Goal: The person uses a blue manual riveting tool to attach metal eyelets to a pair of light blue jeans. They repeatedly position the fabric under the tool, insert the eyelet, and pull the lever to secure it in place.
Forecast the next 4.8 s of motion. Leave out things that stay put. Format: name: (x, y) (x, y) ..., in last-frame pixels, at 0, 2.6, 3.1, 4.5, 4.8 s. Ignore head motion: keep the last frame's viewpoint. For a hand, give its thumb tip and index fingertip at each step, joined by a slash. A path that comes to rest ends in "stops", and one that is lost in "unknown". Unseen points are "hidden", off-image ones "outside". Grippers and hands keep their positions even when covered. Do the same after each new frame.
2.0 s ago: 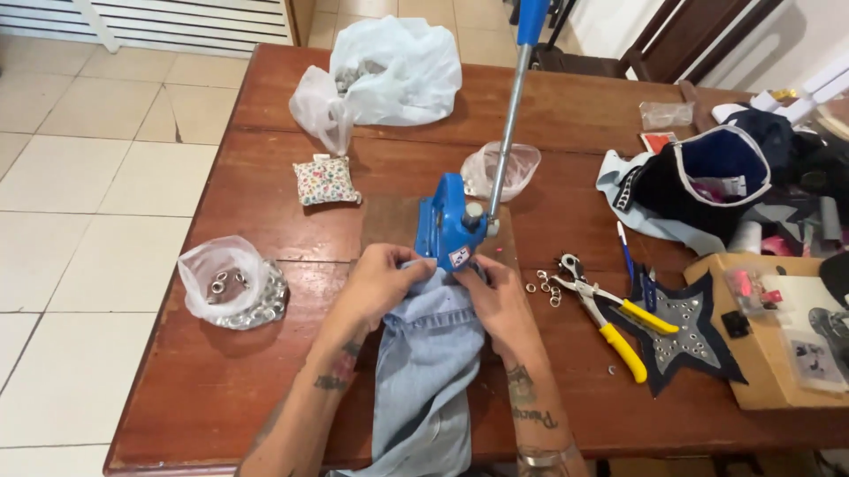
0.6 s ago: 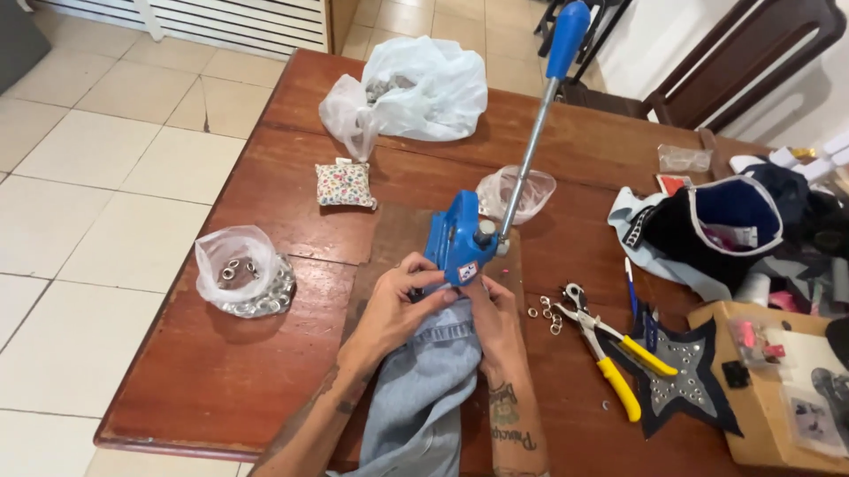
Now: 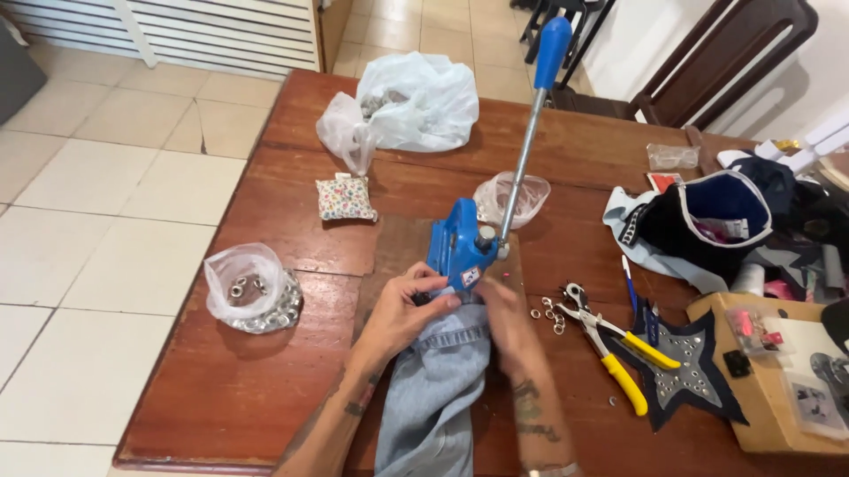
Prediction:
light blue jeans: (432, 391) (434, 384) (437, 386) outside outside
riveting press lever with blue grip: (532, 126) (514, 327) (518, 116) (505, 114) (505, 114)
left hand: (465, 306)/(463, 288) (461, 288)/(462, 280) (462, 290)/(465, 282) (468, 429)/(448, 403) (478, 460)/(455, 429)
right hand: (463, 274)/(446, 285) (489, 419)/(523, 446) (539, 18)/(515, 29) (491, 445)/(496, 434) (499, 462)/(496, 457)

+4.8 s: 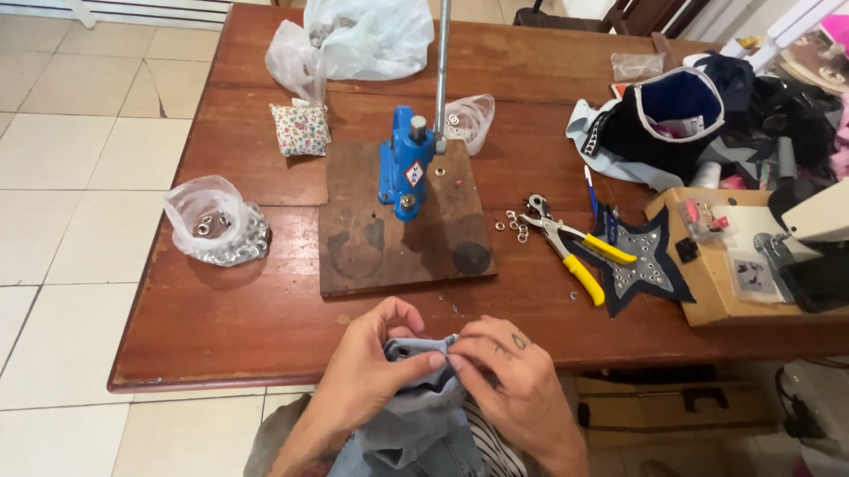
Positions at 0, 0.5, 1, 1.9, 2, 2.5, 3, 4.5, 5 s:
light blue jeans: (419, 411) (416, 402) (387, 382) (391, 360) (390, 354) (387, 357) (384, 348) (390, 292) (392, 291)
small metal eyelet: (439, 172) (439, 172) (439, 172) (436, 167) (436, 167) (434, 164) (399, 190) hidden hidden
left hand: (442, 356)/(420, 333) (425, 354)/(400, 330) (385, 341)/(352, 331) (377, 347)/(350, 342) (375, 346)/(349, 342) (373, 343)/(345, 341) (372, 342)/(345, 338) (397, 200)/(371, 191) (398, 201)/(402, 188)
right hand: (457, 353)/(455, 349) (530, 281)/(514, 270) (388, 315)/(385, 315) (355, 272)/(359, 267) (450, 246)/(450, 242) (439, 176)/(440, 172) (408, 204)/(411, 199) (407, 191)/(414, 203) (397, 191)/(403, 211)

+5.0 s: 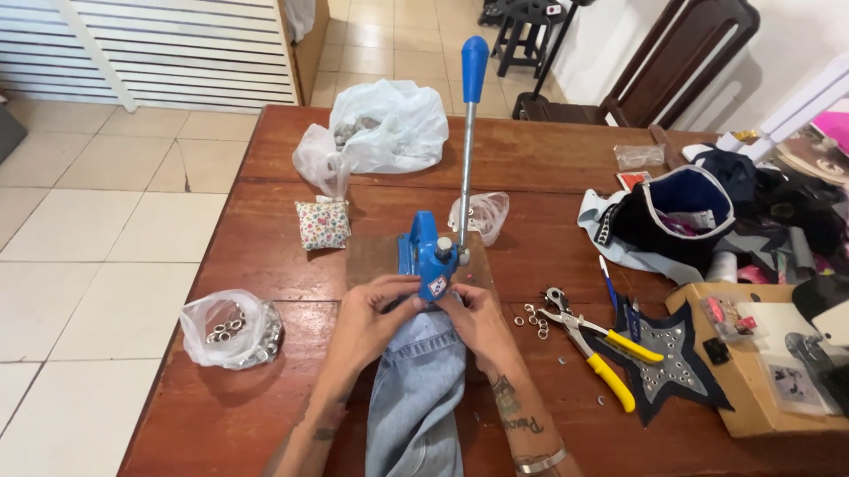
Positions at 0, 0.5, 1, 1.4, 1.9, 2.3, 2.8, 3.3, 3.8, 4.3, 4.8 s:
light blue jeans: (417, 395) (424, 376) (424, 372) (418, 403) (416, 405) (420, 403) (423, 400) (422, 400) (421, 400) (417, 394) (409, 397)
riveting press lever with blue grip: (470, 139) (470, 139) (470, 139) (470, 139) (470, 139) (470, 139) (470, 139) (470, 139) (470, 139) (470, 139) (515, 199)
left hand: (423, 299)/(427, 286) (431, 307)/(429, 292) (431, 305)/(428, 291) (431, 309)/(435, 293) (431, 310)/(435, 294) (434, 310)/(438, 294) (435, 314)/(433, 291) (436, 319)/(435, 294) (436, 320)/(435, 291) (417, 146)/(415, 121) (601, 77)/(596, 191)
right hand: (421, 288)/(427, 308) (483, 212)/(477, 211) (486, 201)/(483, 201) (451, 308)/(453, 300) (436, 309)/(435, 305) (436, 309)/(436, 296) (435, 311)/(431, 294) (430, 310)/(436, 307) (431, 306)/(448, 310) (435, 307)/(440, 303) (429, 312)/(427, 298)

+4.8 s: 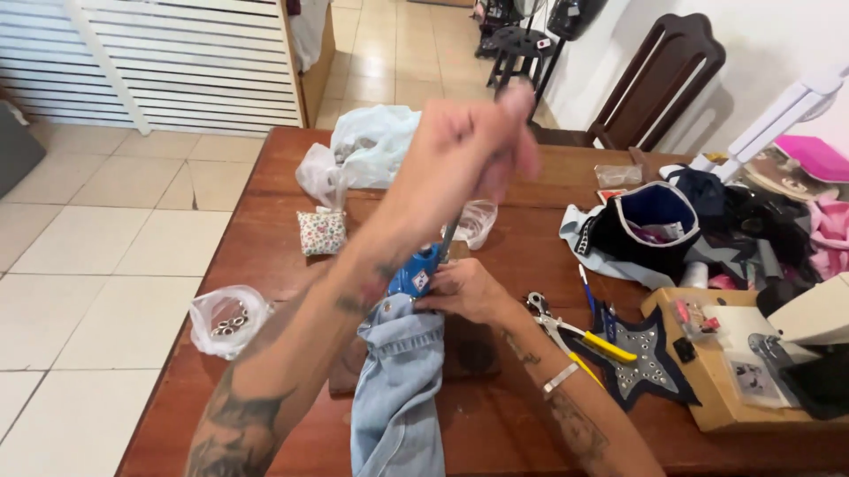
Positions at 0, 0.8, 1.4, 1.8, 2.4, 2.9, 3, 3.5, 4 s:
light blue jeans: (398, 391) (407, 365) (407, 365) (407, 365) (407, 365) (402, 407) (401, 415) outside (443, 467)
riveting press lever with blue grip: (467, 186) (459, 308) hidden hidden (464, 154) (467, 169) stops
left hand: (516, 91)/(533, 182) (522, 413)/(492, 418) unknown
right hand: (417, 308)/(416, 296) (390, 234)/(406, 235) (398, 240)/(409, 235) (408, 246)/(421, 226) (467, 316)/(458, 305) (434, 317)/(430, 306) (437, 322)/(434, 312) (486, 453)/(473, 452) (530, 434)/(527, 421)

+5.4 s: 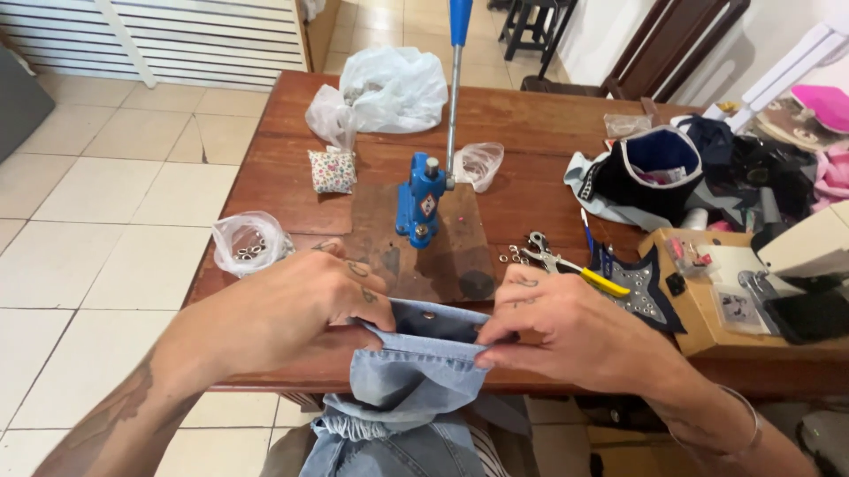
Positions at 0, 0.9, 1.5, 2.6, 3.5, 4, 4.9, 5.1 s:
light blue jeans: (414, 384) (458, 308) (426, 459) (420, 458) (421, 455) (415, 470) outside (407, 475)
left hand: (393, 346)/(381, 351) (454, 358)/(360, 286) (417, 389)/(418, 368) (412, 362)/(410, 377) (392, 418)/(408, 406) (378, 456)/(381, 432) (393, 473)/(397, 441) (419, 459)/(421, 445)
right hand: (474, 363)/(482, 355) (466, 256)/(438, 225) (439, 375)/(435, 379) (427, 362)/(423, 373) (447, 403)/(433, 396) (458, 427)/(448, 426) (464, 434)/(450, 436) (464, 439)/(451, 442)

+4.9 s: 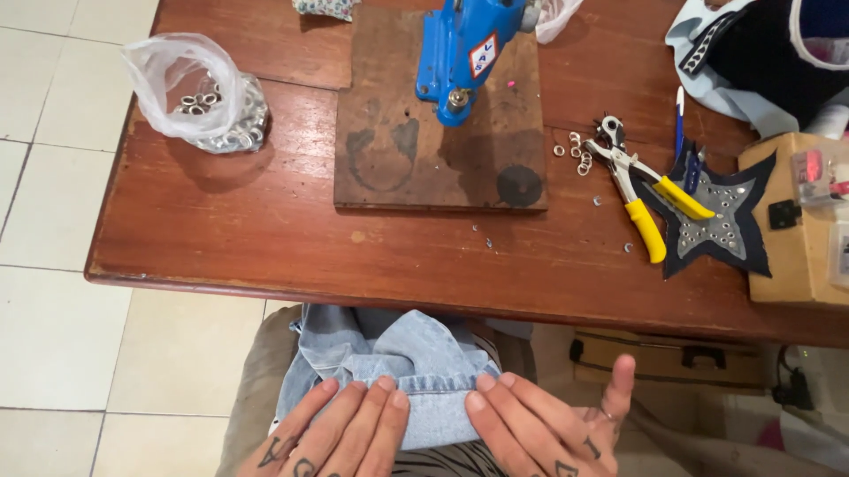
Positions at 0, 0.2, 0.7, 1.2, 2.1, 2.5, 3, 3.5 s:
light blue jeans: (405, 378) (401, 374) (405, 375) (421, 395) (423, 355) (406, 256) (408, 236) (414, 245)
left hand: (392, 439)/(398, 398) (426, 426)/(430, 411) (427, 429)/(437, 412) (421, 340)/(437, 353) (438, 279)/(450, 284) (453, 124)/(456, 132) (445, 97)/(438, 110) (444, 96)/(436, 110)
right hand: (488, 406)/(469, 401) (488, 413)/(468, 407) (482, 413)/(469, 406) (460, 336)/(455, 352) (458, 280)/(448, 286) (464, 121)/(458, 128) (453, 97)/(455, 107) (457, 96)/(455, 103)

